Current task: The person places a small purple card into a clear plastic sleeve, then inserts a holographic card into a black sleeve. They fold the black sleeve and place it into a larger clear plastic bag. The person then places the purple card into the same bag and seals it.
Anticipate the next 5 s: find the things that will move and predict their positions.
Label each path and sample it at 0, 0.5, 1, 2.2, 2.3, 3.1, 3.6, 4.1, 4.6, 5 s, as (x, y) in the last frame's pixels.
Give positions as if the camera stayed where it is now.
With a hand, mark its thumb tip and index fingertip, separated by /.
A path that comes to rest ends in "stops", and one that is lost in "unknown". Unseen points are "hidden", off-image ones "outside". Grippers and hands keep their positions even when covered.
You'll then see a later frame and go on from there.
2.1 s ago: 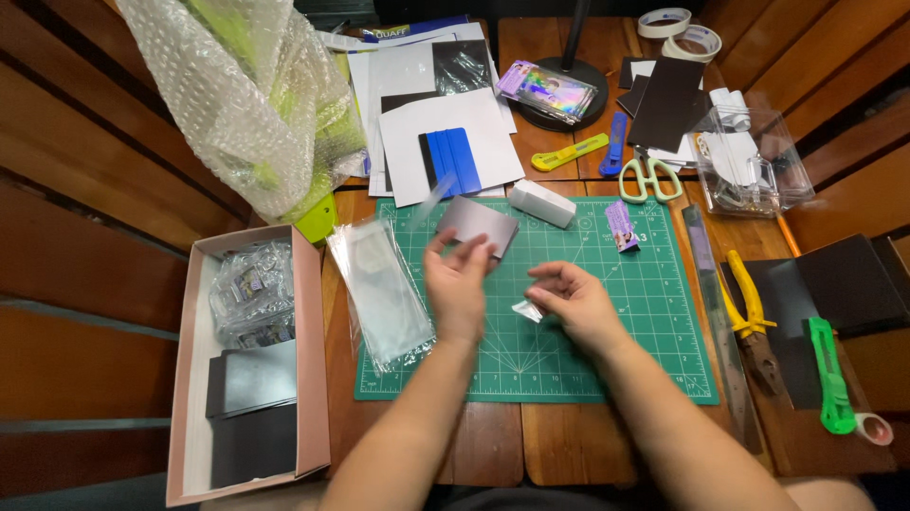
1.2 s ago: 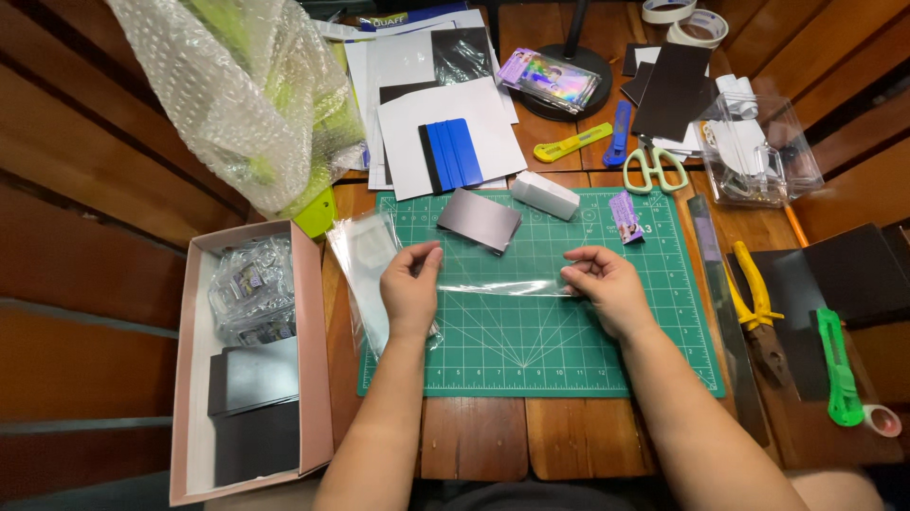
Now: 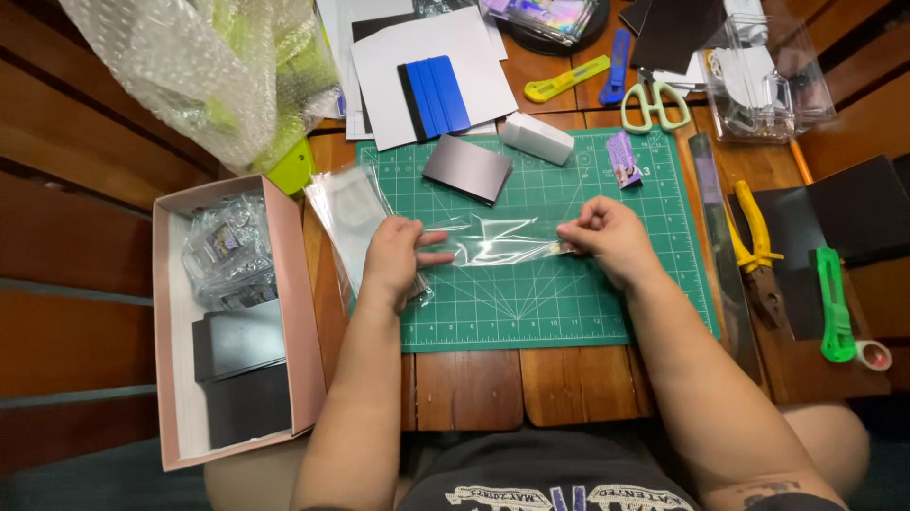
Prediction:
left hand: (415, 224)/(417, 226) (537, 253)/(538, 235) (561, 256)/(562, 227) (566, 255)/(566, 225) (566, 256)/(565, 226) (567, 256)/(566, 225) (567, 256)/(566, 225) (547, 241)/(550, 229) stops
right hand: (560, 230)/(580, 220) (557, 238)/(561, 220) (608, 217)/(613, 208) (605, 217)/(608, 210) (605, 218)/(609, 211) (603, 219)/(606, 210) (587, 227)/(591, 216) (582, 233)/(586, 226) (628, 206)/(603, 141) (630, 192)/(610, 134)

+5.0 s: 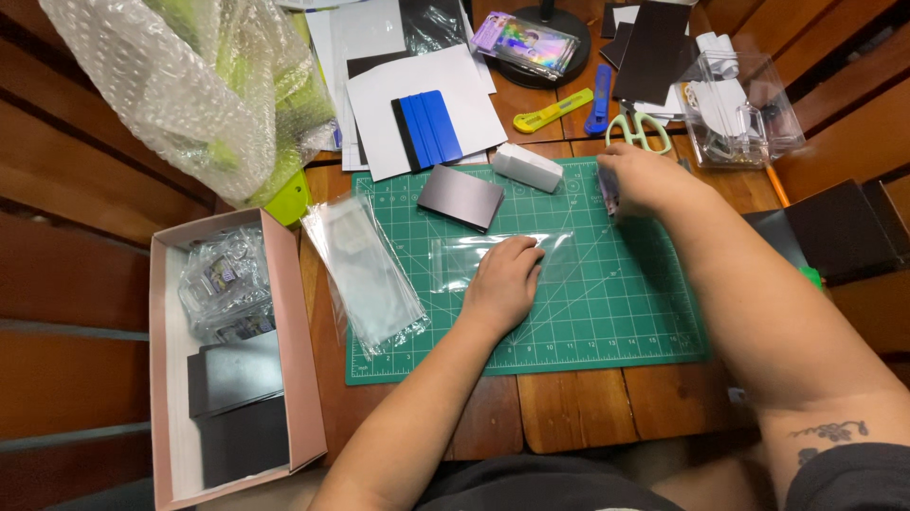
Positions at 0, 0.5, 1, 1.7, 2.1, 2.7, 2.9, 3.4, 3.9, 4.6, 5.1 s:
small purple folded card: (609, 189) (611, 187) (604, 160) (520, 240) (513, 234) (509, 231) (509, 232) (510, 247) (515, 251) (511, 257) (518, 259)
left hand: (538, 268)/(540, 255) (538, 269)/(541, 255) (536, 266)/(539, 249) (513, 236)/(516, 229) (504, 226)/(514, 231) (498, 223)/(508, 230) (501, 223)/(509, 231) (503, 229)/(506, 231) (508, 230)/(507, 237) (503, 226)/(500, 224) (502, 229)/(506, 229)
right hand: (618, 217)/(597, 162) (632, 206)/(599, 161) (612, 201)/(610, 124) (530, 274)/(508, 208) (521, 270)/(507, 201) (513, 270)/(505, 199) (513, 271)/(505, 199) (509, 283)/(509, 225) (512, 223)/(513, 222) (509, 227)/(512, 226) (506, 229)/(509, 227)

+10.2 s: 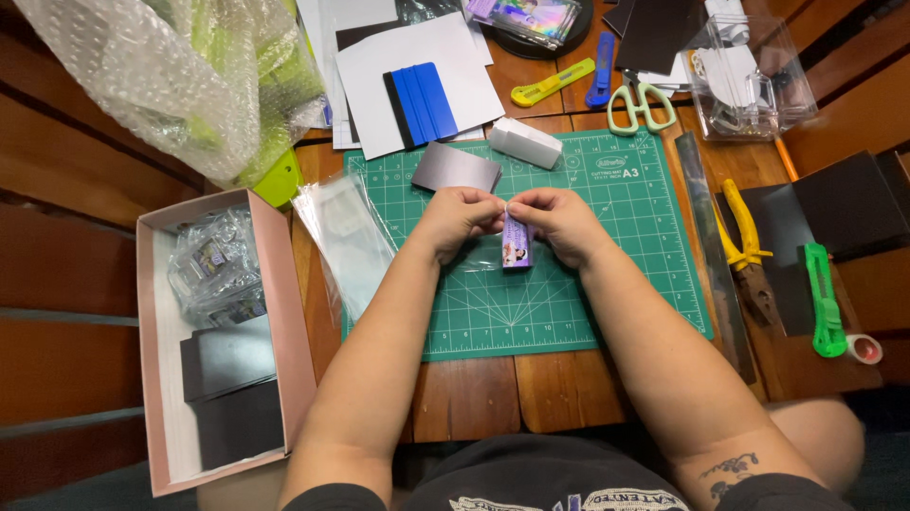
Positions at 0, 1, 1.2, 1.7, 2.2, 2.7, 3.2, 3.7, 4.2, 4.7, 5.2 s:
small purple folded card: (516, 240) (526, 226) (522, 230) (525, 222) (522, 219) (522, 213) (521, 208) (527, 212) (523, 212) (544, 196) (600, 171)
left hand: (504, 208)/(505, 205) (521, 197)/(519, 197) (522, 199)/(521, 198) (516, 202)/(517, 200) (524, 206)/(513, 211) (526, 218)/(511, 216) (508, 206)/(499, 209) (520, 209)/(515, 200) (512, 213)/(509, 204) (524, 231)/(517, 227) (549, 261)/(549, 233)
right hand: (505, 210)/(506, 204) (521, 195)/(528, 201) (519, 197)/(525, 204) (528, 193)/(531, 198) (530, 190)/(536, 196) (537, 186)/(540, 191) (547, 187)/(545, 191) (534, 233)/(533, 176) (530, 235)/(540, 202) (542, 207)/(554, 186) (597, 176)/(607, 161)

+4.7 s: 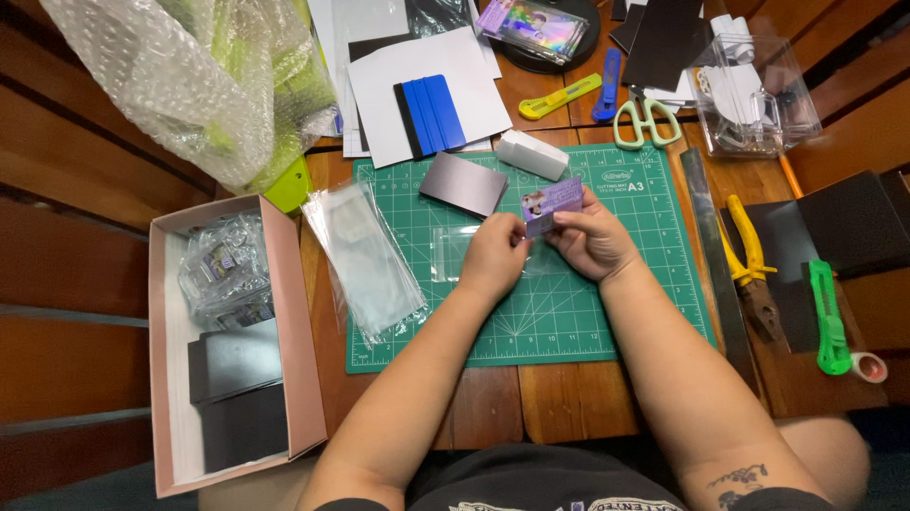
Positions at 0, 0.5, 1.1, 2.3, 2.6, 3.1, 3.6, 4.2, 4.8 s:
small purple folded card: (552, 206) (606, 182) (684, 215) (664, 217) (652, 212) (631, 218) (590, 239) (585, 242) (585, 245)
left hand: (530, 240)/(523, 235) (555, 270)/(556, 242) (562, 272)/(568, 240) (559, 268)/(563, 234) (557, 269)/(557, 234) (554, 267)/(556, 233) stops
right hand: (549, 216)/(561, 196) (604, 187)/(614, 173) (681, 216)/(704, 181) (675, 220)/(674, 195) (653, 216)/(667, 190) (634, 224)/(642, 206) (600, 244)/(601, 221) (596, 246)/(596, 225) (596, 251)/(596, 229)

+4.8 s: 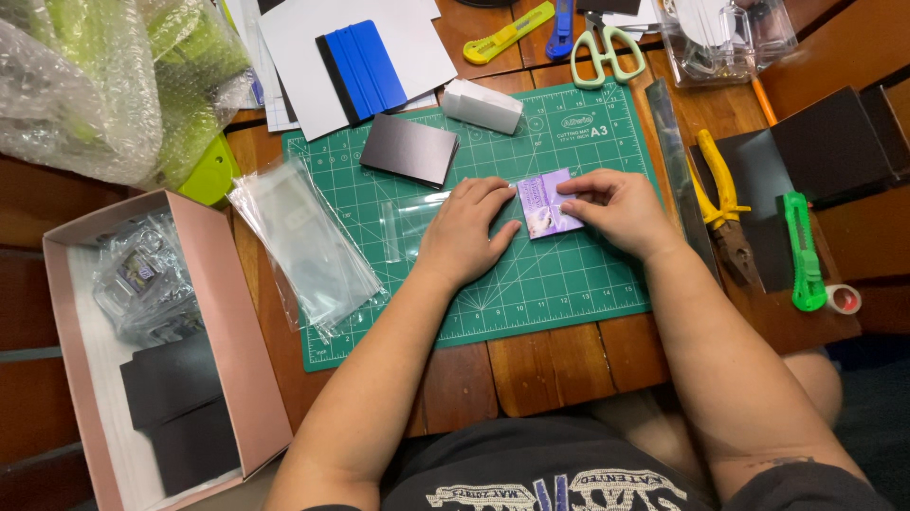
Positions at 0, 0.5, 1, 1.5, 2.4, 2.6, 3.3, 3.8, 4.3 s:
left hand: (513, 225)/(514, 193) (513, 225)/(514, 193) (514, 226)/(515, 194) (515, 225)/(514, 194) (514, 225)/(514, 193) (514, 226)/(514, 193) (523, 228)/(514, 192) (526, 231)/(519, 187) (495, 258)/(488, 212)

